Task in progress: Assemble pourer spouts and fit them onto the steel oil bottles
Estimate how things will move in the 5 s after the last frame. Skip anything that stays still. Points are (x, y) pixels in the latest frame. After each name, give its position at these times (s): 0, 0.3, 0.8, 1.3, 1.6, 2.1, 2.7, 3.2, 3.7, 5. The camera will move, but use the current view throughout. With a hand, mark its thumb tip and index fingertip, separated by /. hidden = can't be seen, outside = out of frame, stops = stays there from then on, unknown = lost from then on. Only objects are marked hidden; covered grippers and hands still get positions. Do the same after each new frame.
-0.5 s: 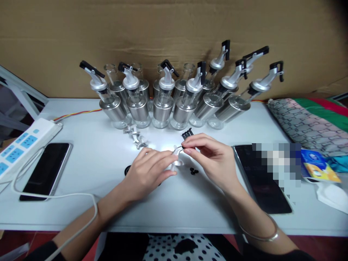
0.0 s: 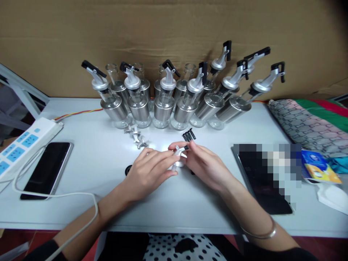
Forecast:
silver pourer spout body: (179, 157) (179, 158) (183, 155) (191, 146) (185, 155) (185, 156) (195, 145) (189, 147) (212, 153) (182, 152)
small black spout tip cap: (186, 148) (186, 148) (192, 144) (191, 143) (190, 143) (189, 142) (204, 134) (215, 140) (223, 146) hidden
black ribbed rubber stopper: (160, 182) (160, 182) (160, 182) (159, 177) (166, 162) (169, 152) (175, 156) (178, 160) stops
left hand: (176, 171)/(178, 158) (177, 172)/(178, 159) (177, 178)/(177, 147) (167, 177)/(162, 177) (168, 164)/(167, 162) (166, 159)/(171, 154) (168, 162)/(172, 162) (170, 166)/(173, 166) (170, 168)/(173, 168) (170, 169)/(173, 170)
right hand: (188, 140)/(173, 147) (185, 142)/(172, 152) (191, 138)/(180, 148) (191, 134)/(183, 142) (183, 141)/(178, 151) (185, 142)/(177, 150) (198, 134)/(195, 132) (196, 138)/(196, 141) (217, 147)/(221, 150) (188, 144)/(194, 147)

